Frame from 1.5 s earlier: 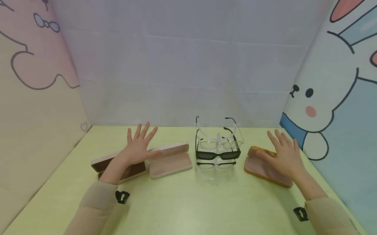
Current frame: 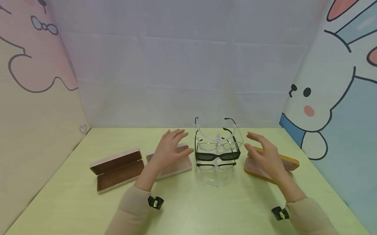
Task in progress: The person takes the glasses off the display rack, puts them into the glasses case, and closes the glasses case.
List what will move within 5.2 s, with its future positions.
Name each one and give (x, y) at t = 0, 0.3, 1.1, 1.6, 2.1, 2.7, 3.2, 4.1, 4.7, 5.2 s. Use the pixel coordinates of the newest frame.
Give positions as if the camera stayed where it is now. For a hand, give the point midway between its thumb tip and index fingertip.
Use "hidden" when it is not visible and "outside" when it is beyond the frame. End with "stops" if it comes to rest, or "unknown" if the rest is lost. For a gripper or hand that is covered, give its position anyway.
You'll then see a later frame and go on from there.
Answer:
thin metal-framed glasses: (219, 145) (219, 145) (217, 144) (214, 142) (211, 140) (209, 140) (207, 141) (206, 142) (209, 142) (221, 141)
left hand: (189, 142) (195, 143) (197, 141) (194, 139) (190, 137) (187, 137) (185, 137) (184, 137) (187, 142) (201, 142)
right hand: (245, 139) (243, 139) (236, 141) (234, 139) (232, 136) (229, 136) (227, 139) (227, 141) (229, 138) (244, 141)

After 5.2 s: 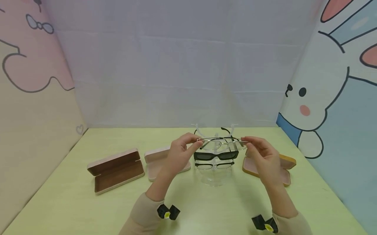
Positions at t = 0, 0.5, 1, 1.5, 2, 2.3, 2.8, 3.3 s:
thin metal-framed glasses: (222, 142) (243, 144) (260, 148) (270, 152) (274, 156) (275, 158) (271, 163) (269, 168)
left hand: (202, 142) (223, 142) (241, 144) (250, 146) (255, 152) (256, 158) (254, 159) (250, 162)
right hand: (245, 141) (266, 144) (282, 147) (293, 151) (295, 157) (295, 160) (292, 166) (284, 169)

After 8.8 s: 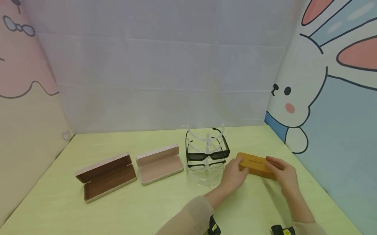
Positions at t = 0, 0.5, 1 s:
left hand: (245, 163) (244, 171) (229, 164)
right hand: (266, 160) (250, 155) (239, 149)

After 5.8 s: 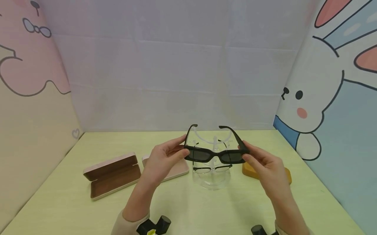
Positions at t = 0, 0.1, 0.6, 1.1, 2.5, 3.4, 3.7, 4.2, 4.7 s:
black sunglasses: hidden (216, 155) (216, 156) (215, 156) (210, 155) (210, 153) (209, 154) (207, 154) (200, 154)

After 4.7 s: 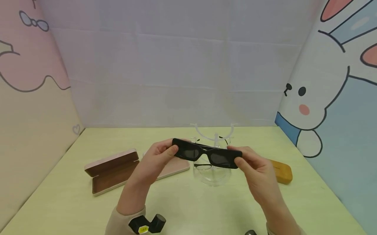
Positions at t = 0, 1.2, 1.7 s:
black sunglasses: (206, 153) (164, 152) (162, 155)
left hand: (183, 147) (146, 152) (144, 158)
right hand: (230, 152) (185, 150) (180, 150)

